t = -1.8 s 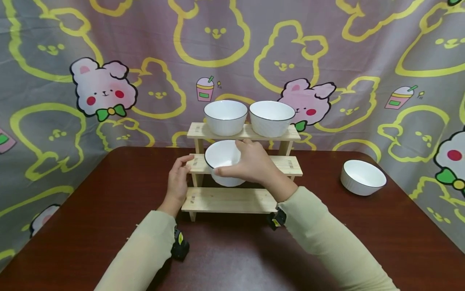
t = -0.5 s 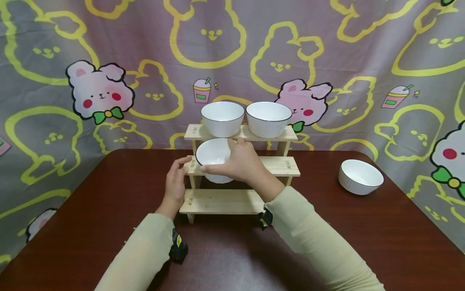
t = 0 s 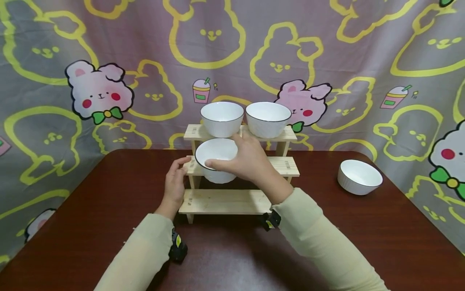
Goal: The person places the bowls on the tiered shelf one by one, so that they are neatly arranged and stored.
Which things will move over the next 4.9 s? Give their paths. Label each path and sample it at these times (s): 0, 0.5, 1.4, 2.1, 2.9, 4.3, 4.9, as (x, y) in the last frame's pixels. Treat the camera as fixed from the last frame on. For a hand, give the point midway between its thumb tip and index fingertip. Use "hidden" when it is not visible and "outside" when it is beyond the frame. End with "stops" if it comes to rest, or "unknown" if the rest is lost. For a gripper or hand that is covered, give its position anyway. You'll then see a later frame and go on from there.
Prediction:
right hand: (218, 147) (229, 137) (276, 122) (325, 129) (362, 145) (364, 172) (364, 174)

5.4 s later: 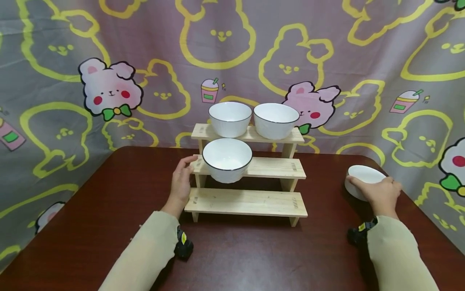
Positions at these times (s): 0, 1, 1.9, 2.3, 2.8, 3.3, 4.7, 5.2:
white bowl with dark rim: (365, 182) (366, 163) (351, 151) (337, 153) (315, 159) (294, 164) (279, 165) (279, 163)
right hand: (371, 180) (371, 160) (357, 141) (341, 143) (319, 149) (296, 157) (279, 155) (278, 154)

